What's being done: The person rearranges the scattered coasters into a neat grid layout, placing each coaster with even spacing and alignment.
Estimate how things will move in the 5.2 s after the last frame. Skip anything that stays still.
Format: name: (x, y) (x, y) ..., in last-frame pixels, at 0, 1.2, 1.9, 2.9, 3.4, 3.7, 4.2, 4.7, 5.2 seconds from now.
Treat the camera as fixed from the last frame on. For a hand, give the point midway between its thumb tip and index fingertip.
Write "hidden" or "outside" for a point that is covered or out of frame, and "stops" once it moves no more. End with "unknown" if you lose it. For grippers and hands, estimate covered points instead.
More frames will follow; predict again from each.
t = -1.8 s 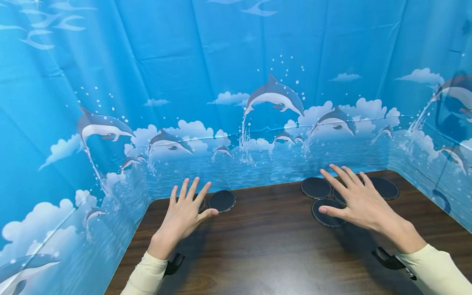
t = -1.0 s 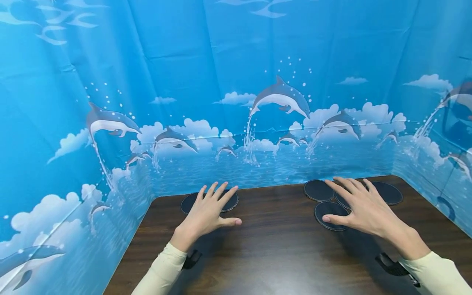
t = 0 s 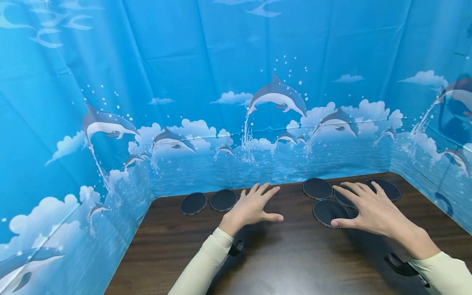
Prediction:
round black coaster: (330, 214) (330, 214) (330, 214) (330, 214) (330, 214) (329, 213) (325, 209) (312, 213) (290, 216)
left hand: (276, 201) (309, 208) (309, 211) (313, 211) (314, 212) (312, 214) (307, 211) (293, 215) (272, 220)
right hand: (328, 204) (334, 209) (338, 218) (335, 219) (334, 218) (333, 217) (330, 214) (317, 216) (294, 217)

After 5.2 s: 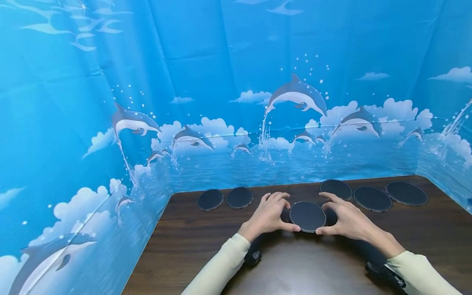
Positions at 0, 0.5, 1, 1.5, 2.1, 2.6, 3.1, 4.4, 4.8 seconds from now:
round black coaster: (308, 216) (284, 217) (270, 216) (265, 220) (265, 227) stops
left hand: (289, 219) (266, 221) (252, 220) (246, 225) (246, 231) (248, 234) (247, 234) (283, 201) (312, 197)
right hand: (312, 218) (287, 214) (273, 219) (268, 223) (269, 230) (270, 230) (272, 228) (314, 201) (320, 198)

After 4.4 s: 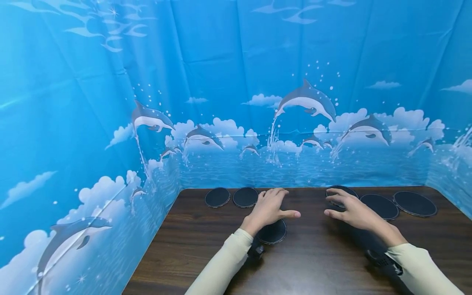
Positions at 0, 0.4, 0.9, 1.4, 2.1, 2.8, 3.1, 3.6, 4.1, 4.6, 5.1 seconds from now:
round black coaster: (342, 197) (342, 197) (342, 197) (342, 197) (342, 197) (342, 197) (342, 195) (342, 197) (341, 194) (339, 190) (325, 198)
left hand: (288, 202) (317, 200) (326, 197) (328, 194) (334, 195) (328, 196) (327, 199) (327, 201) (325, 200) (323, 193) (308, 203)
right hand: (318, 204) (325, 202) (339, 199) (348, 195) (354, 198) (348, 199) (347, 199) (346, 199) (345, 197) (344, 193) (330, 203)

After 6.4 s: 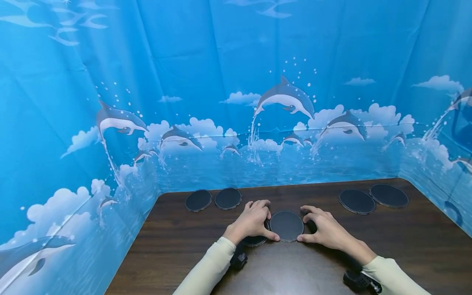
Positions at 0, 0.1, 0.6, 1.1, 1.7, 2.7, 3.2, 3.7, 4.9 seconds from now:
left hand: (268, 230) (268, 230) (268, 232) (269, 232) (269, 232) (278, 220) (296, 213) (315, 201) (339, 197)
right hand: (293, 231) (293, 231) (294, 235) (294, 234) (294, 235) (311, 227) (338, 218) (361, 208) (364, 202)

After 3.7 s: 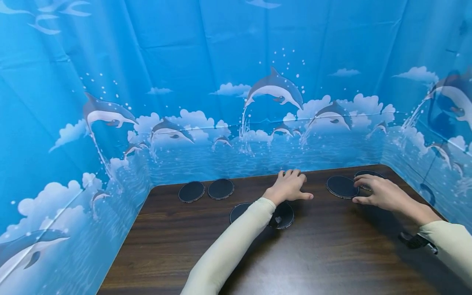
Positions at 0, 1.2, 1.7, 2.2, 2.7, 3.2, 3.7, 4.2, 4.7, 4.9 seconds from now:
round black coaster: (343, 187) (343, 187) (342, 189) (342, 189) (342, 191) (334, 191) (320, 195) (313, 203) (310, 210) (310, 209)
left hand: (304, 189) (326, 185) (329, 188) (329, 189) (328, 190) (321, 191) (306, 194) (300, 202) (296, 210) (296, 211)
right hand: (346, 194) (349, 189) (347, 189) (346, 189) (345, 188) (339, 187) (324, 195) (318, 201) (313, 208) (313, 210)

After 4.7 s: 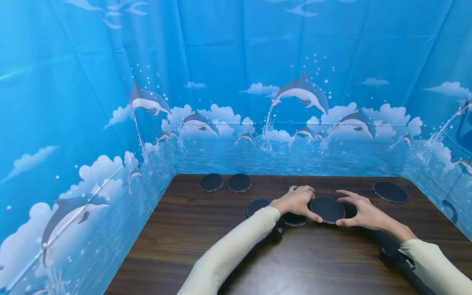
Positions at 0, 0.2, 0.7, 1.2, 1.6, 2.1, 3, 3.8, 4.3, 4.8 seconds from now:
left hand: (313, 209) (314, 210) (313, 211) (311, 212) (311, 212) (310, 211) (330, 200) (359, 191) (373, 193) (371, 196)
right hand: (331, 209) (331, 211) (330, 213) (328, 214) (329, 214) (329, 214) (359, 211) (398, 205) (399, 203) (398, 198)

